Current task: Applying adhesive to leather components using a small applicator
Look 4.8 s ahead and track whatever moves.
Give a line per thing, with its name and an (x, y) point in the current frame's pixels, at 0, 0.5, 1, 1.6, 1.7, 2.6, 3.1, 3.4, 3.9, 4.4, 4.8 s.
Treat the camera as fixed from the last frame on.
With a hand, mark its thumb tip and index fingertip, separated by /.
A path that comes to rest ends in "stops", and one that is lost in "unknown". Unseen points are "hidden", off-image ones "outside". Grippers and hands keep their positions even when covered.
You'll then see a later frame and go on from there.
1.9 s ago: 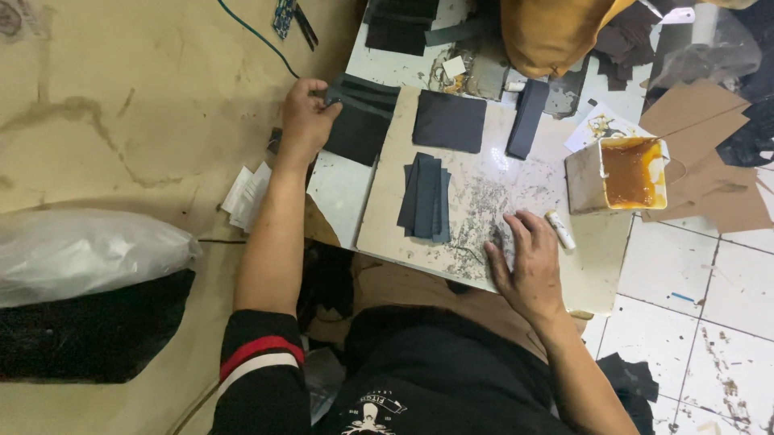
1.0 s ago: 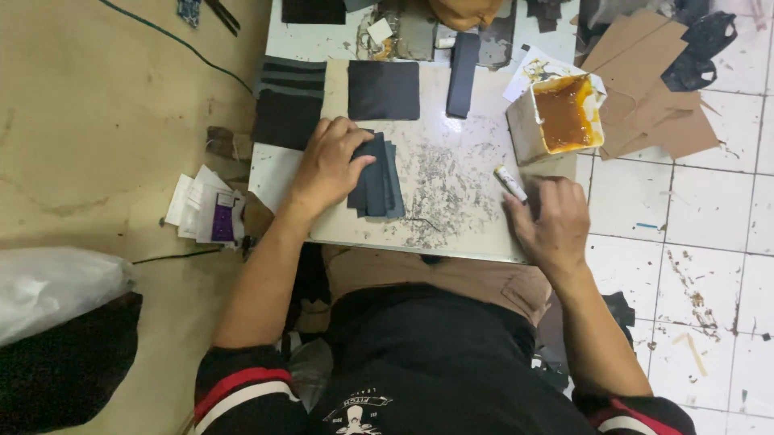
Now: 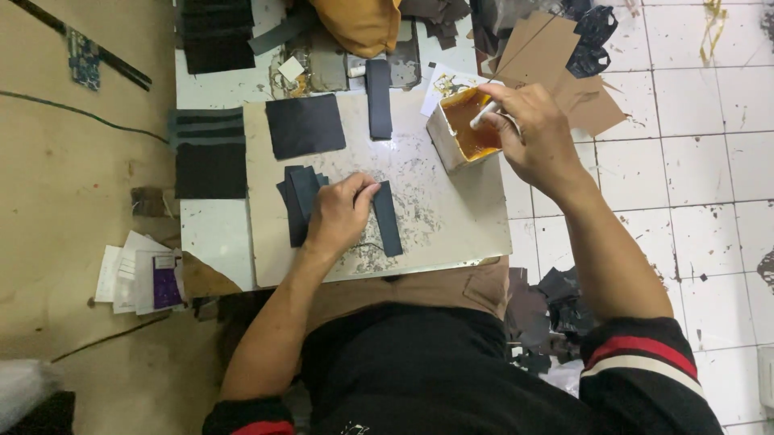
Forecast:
small white glue applicator: (486, 114) (496, 121) (540, 131) (554, 122) (534, 124) (389, 172) (393, 200) (399, 228) (384, 176) (395, 227) (392, 178)
left hand: (378, 187)/(376, 188) (371, 196)/(367, 173) (376, 209)/(370, 182) (374, 213)/(368, 183) (374, 214)/(368, 183) (374, 217)/(370, 189) stops
right hand: (489, 115)/(481, 88) (502, 121)/(489, 96) (547, 129)/(529, 99) (563, 115)/(574, 92) (540, 123)/(541, 100) (392, 173)/(386, 156) (398, 202)/(390, 188) (404, 227)/(396, 213) (388, 176)/(383, 163) (397, 230)/(391, 217) (399, 182)/(393, 169)

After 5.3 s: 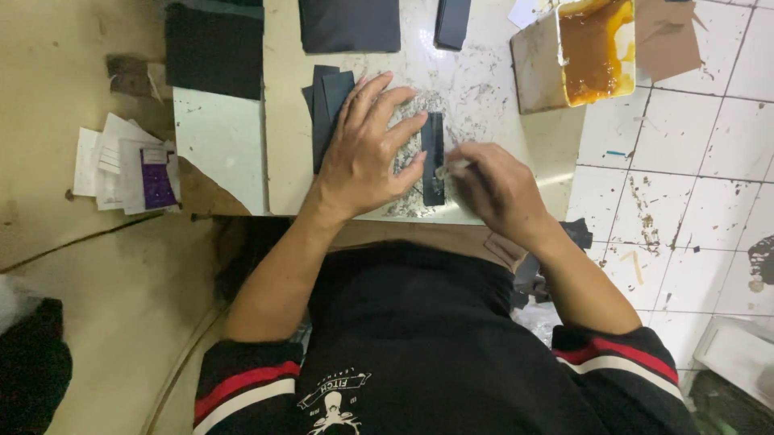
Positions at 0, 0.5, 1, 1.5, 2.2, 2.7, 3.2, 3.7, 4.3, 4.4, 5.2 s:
small white glue applicator: (453, 168) (492, 148) (448, 137) (447, 193) (548, 155) (512, 114) stops
dark blue-grey leather strip: (433, 160) (433, 160) (433, 160) (433, 160) (434, 166) (443, 183) (441, 172) stops
black rectangular lining panel: (350, 21) (350, 21) (350, 21) (350, 21) (350, 21) (350, 21) (350, 21) (353, 1) outside outside (493, 244)
left hand: (422, 152)/(423, 116) (422, 154)/(424, 117) (420, 147)/(423, 115) (423, 140)/(419, 114) (426, 146)/(435, 127) (469, 164)/(482, 166) (367, 33)/(356, 27) (355, 22)/(351, 25) (360, 24)/(349, 25) (369, 27)/(351, 26) (434, 242)/(442, 234)
right hand: (459, 168)/(455, 155) (490, 152)/(487, 135) (449, 140)/(445, 126) (451, 196)/(441, 186) (554, 165)/(568, 157) (511, 137)/(512, 119) (504, 139)/(509, 117) (512, 140)/(518, 123) (514, 142)/(521, 128) (515, 142)/(521, 128) (489, 227)/(522, 171)

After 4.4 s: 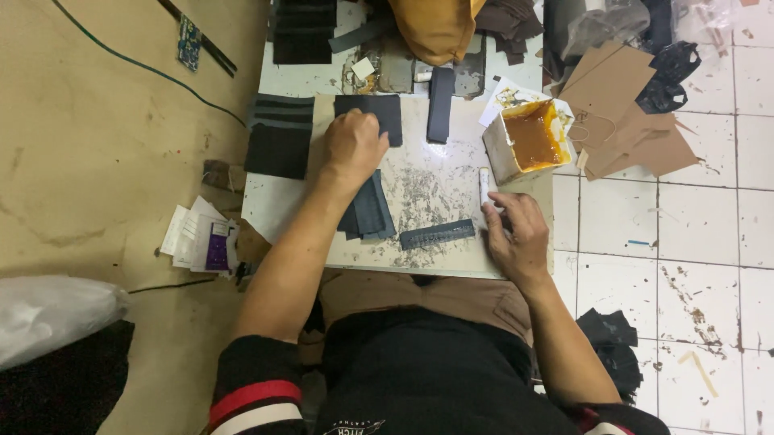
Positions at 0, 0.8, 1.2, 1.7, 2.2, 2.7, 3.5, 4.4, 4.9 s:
black rectangular lining panel: (368, 120) (467, 276) (450, 271) (443, 245) (439, 239) stops
left hand: (382, 137)/(369, 137) (425, 283)/(434, 279) (425, 272)/(423, 281) (418, 252)/(410, 263) (419, 251)/(407, 263) (419, 249)/(407, 263) (417, 251)/(406, 264) (432, 276)/(416, 240) (435, 277)/(419, 240)
right hand: (486, 205)/(489, 195) (470, 271)/(492, 226) (472, 271)/(490, 231) (473, 244)/(500, 205) (470, 235)/(496, 200) (471, 231)/(493, 194) (463, 225)/(464, 214) (465, 228)/(468, 212) (459, 229)/(514, 189)

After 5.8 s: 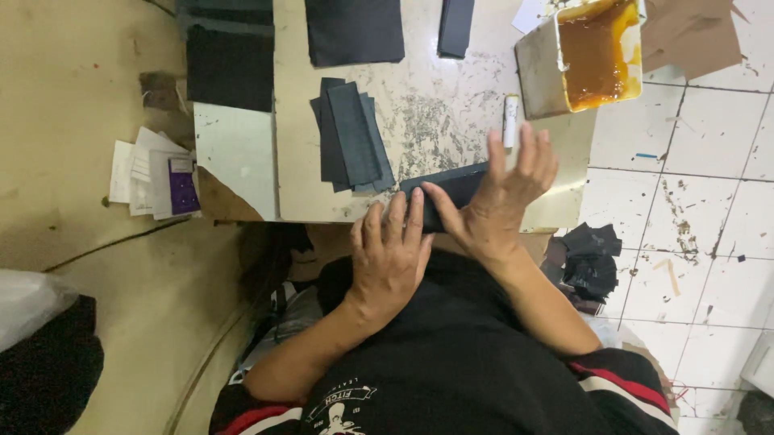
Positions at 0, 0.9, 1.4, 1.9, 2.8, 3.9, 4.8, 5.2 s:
small white glue applicator: (510, 122) (517, 122) (510, 132) (507, 130) (508, 134) (598, 60) (495, 95) (454, 109)
dark blue-grey leather strip: (444, 178) (444, 190) (434, 198) (214, 49) (216, 60) stops
dark blue-grey leather strip: (353, 133) (353, 133) (353, 133) (353, 133) (353, 133) (438, 160) stops
black rectangular lining panel: (450, 205) (448, 221) (432, 224) (230, 92) (222, 101) stops
left hand: (430, 233)/(418, 194) (425, 209)/(418, 184) (406, 208)/(406, 189) (178, 59)/(154, 45) (307, 105)/(301, 97) (429, 133)/(434, 109) (424, 159)/(419, 115) (422, 166)/(422, 121)
right hand: (432, 178)/(499, 130) (512, 137)/(523, 121) (505, 143)/(521, 125) (499, 142)/(518, 124) (514, 145)/(524, 136) (614, 45)/(602, 14) unknown

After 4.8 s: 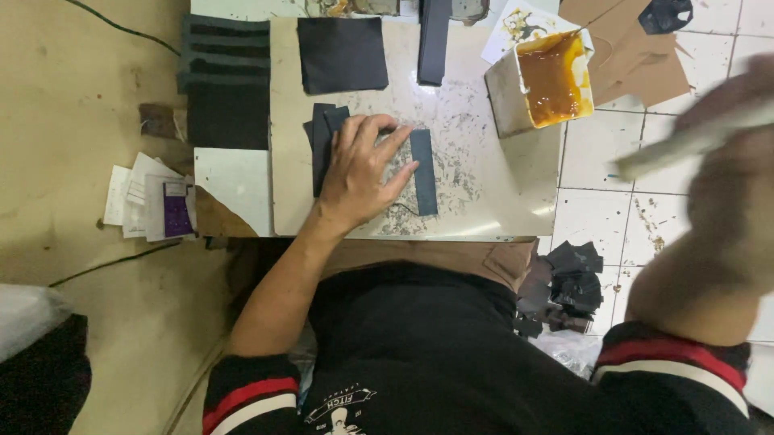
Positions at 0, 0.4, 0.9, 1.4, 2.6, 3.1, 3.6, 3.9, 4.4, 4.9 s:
small white glue applicator: (475, 105) (439, 118) (436, 122) (443, 189) (443, 155) (443, 192) (452, 154) (431, 124) (435, 181) (447, 200)

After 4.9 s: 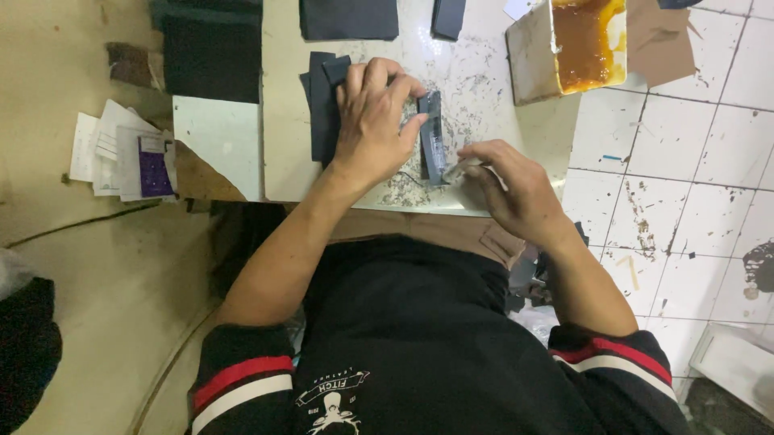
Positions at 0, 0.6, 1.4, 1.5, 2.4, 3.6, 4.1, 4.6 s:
small white glue applicator: (460, 169) (502, 115) (505, 106) stops
dark blue-grey leather strip: (432, 138) (441, 172) stops
black rectangular lining panel: (348, 17) (348, 17) (348, 17) (348, 17) outside (449, 199) (441, 193) (441, 191)
left hand: (426, 120)/(418, 96) (463, 150)/(478, 137) (490, 159)/(501, 154) (486, 156)/(497, 151) (360, 13)/(362, 15) (415, 206)/(407, 219) (409, 202)/(402, 218) (411, 201)/(404, 216)
right hand: (472, 170)/(463, 154) (503, 125)/(519, 133) (481, 146)/(477, 154) (483, 147)/(477, 155) (506, 131)/(503, 139) (477, 193)/(516, 149) (473, 190)/(510, 150) (476, 183)/(513, 143)

